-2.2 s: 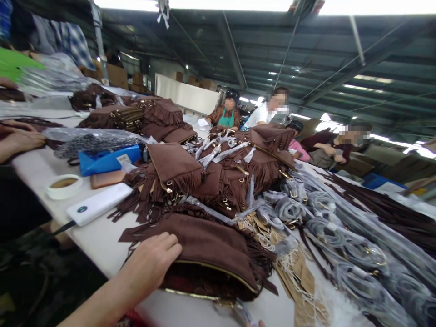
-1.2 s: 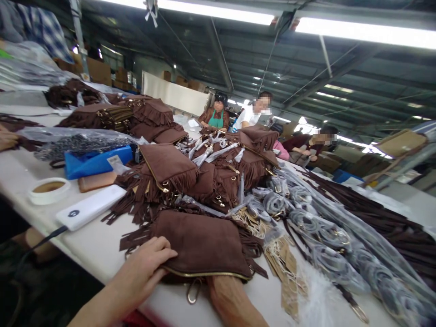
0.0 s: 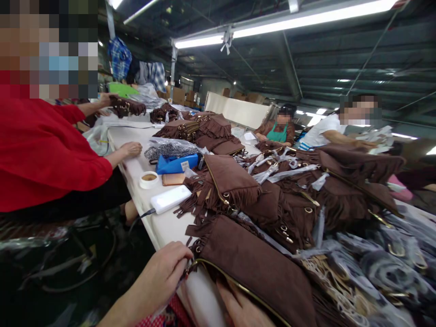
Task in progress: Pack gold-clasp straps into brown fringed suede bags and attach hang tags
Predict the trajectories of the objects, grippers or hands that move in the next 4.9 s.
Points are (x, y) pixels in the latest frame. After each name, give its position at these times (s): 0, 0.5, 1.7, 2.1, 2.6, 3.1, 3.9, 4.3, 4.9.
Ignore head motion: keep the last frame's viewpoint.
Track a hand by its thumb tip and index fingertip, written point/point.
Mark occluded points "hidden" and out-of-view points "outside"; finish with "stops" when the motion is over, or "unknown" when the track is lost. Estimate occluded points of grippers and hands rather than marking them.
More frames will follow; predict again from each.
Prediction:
brown fringed suede bag: (255, 272) (254, 268) (259, 268) (252, 270) (254, 267) (253, 264) (240, 261) (241, 252) (252, 253)
left hand: (183, 260)/(192, 267) (185, 270)/(188, 277) (198, 260)/(194, 275) (219, 241)/(202, 259) (219, 228)/(207, 254) unknown

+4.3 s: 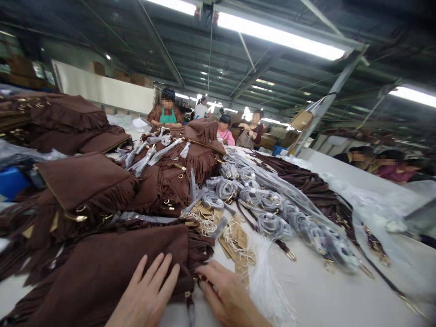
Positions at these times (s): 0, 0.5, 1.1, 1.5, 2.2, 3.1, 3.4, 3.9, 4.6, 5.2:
brown fringed suede bag: (109, 272) (128, 259) (126, 257) (123, 259) (123, 259) (123, 259) (123, 259) (123, 259) (123, 259) (116, 275)
kraft hang tag with string: hidden hidden (245, 240) (252, 225) (259, 206) (268, 202) (260, 205) (272, 218) outside (219, 326)
left hand: (154, 297)/(179, 274) (192, 290)/(202, 285) (191, 285)/(198, 290) (205, 269)/(210, 277) (245, 234)/(252, 230) (226, 241)/(234, 230) (243, 236)/(251, 209) (222, 222)/(224, 234) (213, 271)/(220, 277) (197, 289)/(196, 282)
right hand: (206, 285)/(195, 278) (247, 241)/(242, 228) (250, 235)/(249, 235) (259, 220)/(260, 226) (265, 195)/(264, 200) (266, 195)/(269, 199) (261, 195)/(263, 200) (275, 207)/(277, 213) (218, 291)/(220, 302) (208, 289)/(207, 306)

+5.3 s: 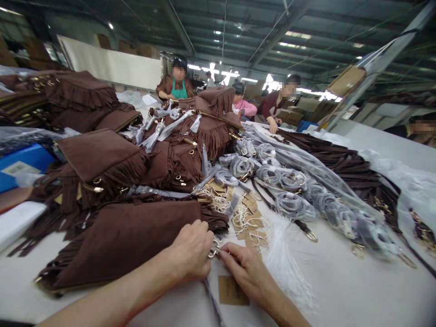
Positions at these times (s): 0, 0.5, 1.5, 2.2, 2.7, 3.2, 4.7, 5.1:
brown fringed suede bag: (133, 241) (130, 240) (125, 240) (126, 239) (128, 238) (128, 239) (121, 244) (119, 243)
kraft hang tag with string: (232, 291) (229, 290) (213, 286) (216, 287) (215, 288) (215, 287) (204, 280) (209, 273)
left hand: (209, 258)/(209, 248) (199, 247)/(201, 253) (199, 233)/(202, 240) (205, 244)/(205, 255) (207, 238)/(202, 247) (207, 238)/(203, 248) (191, 234)/(187, 240) (196, 253)/(198, 257)
right hand: (221, 254)/(222, 269) (221, 260)/(221, 273) (213, 255)/(210, 267) (222, 271)/(219, 284) (216, 256)/(212, 270) (208, 250)/(210, 267) (201, 246)/(197, 256) (200, 239)/(197, 248)

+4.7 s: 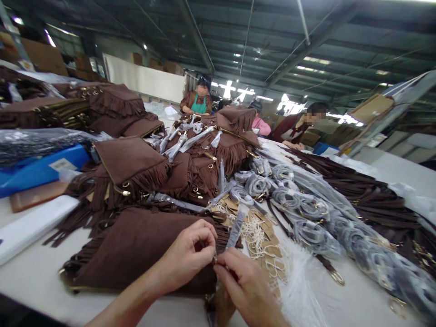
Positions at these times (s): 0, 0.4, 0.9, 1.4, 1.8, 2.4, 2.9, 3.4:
kraft hang tag with string: (224, 306) (226, 298) (226, 296) (227, 295) (224, 300) (220, 307) (221, 310) (225, 280)
left hand: (213, 252)/(209, 257) (213, 273)/(215, 277) (216, 267)/(216, 277) (216, 262)/(214, 275) (219, 259)/(215, 262) (218, 260)/(211, 260) (215, 255)/(210, 259) (215, 263)/(224, 256)
right hand: (219, 266)/(215, 277) (218, 258)/(213, 267) (221, 256)/(215, 262) (221, 254)/(220, 256) (227, 270)/(223, 266) (221, 322)/(215, 294) (228, 303)/(227, 303) (228, 274)/(227, 283)

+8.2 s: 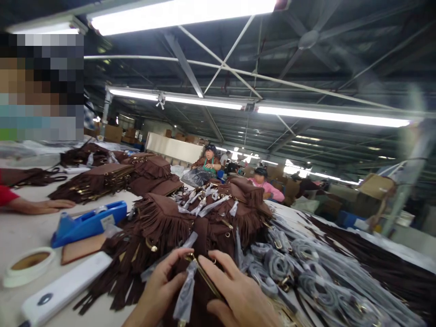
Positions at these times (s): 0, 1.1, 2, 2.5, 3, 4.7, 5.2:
brown fringed suede bag: (201, 291) outside (203, 315) (179, 323) hidden (206, 293) hidden
coiled plastic-wrapped strap: hidden hidden hidden hidden hidden (358, 313) (289, 299)
left hand: (190, 273)/(193, 253) (186, 255)/(182, 248) outside unknown
right hand: (210, 296)/(192, 267) outside (225, 256)/(226, 270) outside outside (362, 313)/(368, 314) (293, 286)/(298, 296)

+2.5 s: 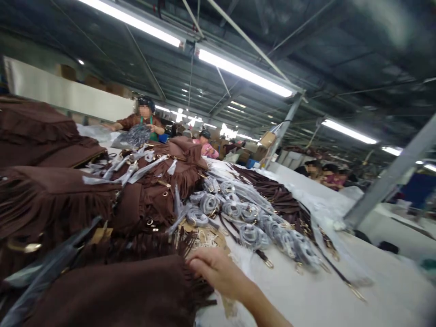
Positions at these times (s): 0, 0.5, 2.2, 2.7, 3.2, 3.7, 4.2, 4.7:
brown fringed suede bag: (116, 292) hidden (146, 253) hidden hidden hidden hidden hidden
coiled plastic-wrapped strap: hidden hidden (249, 215) (212, 230) (104, 272) (111, 246) (127, 240) (121, 243)
right hand: (195, 265)/(191, 274) (266, 265)/(272, 278) (251, 214)/(253, 213) (215, 219)/(218, 224) unknown

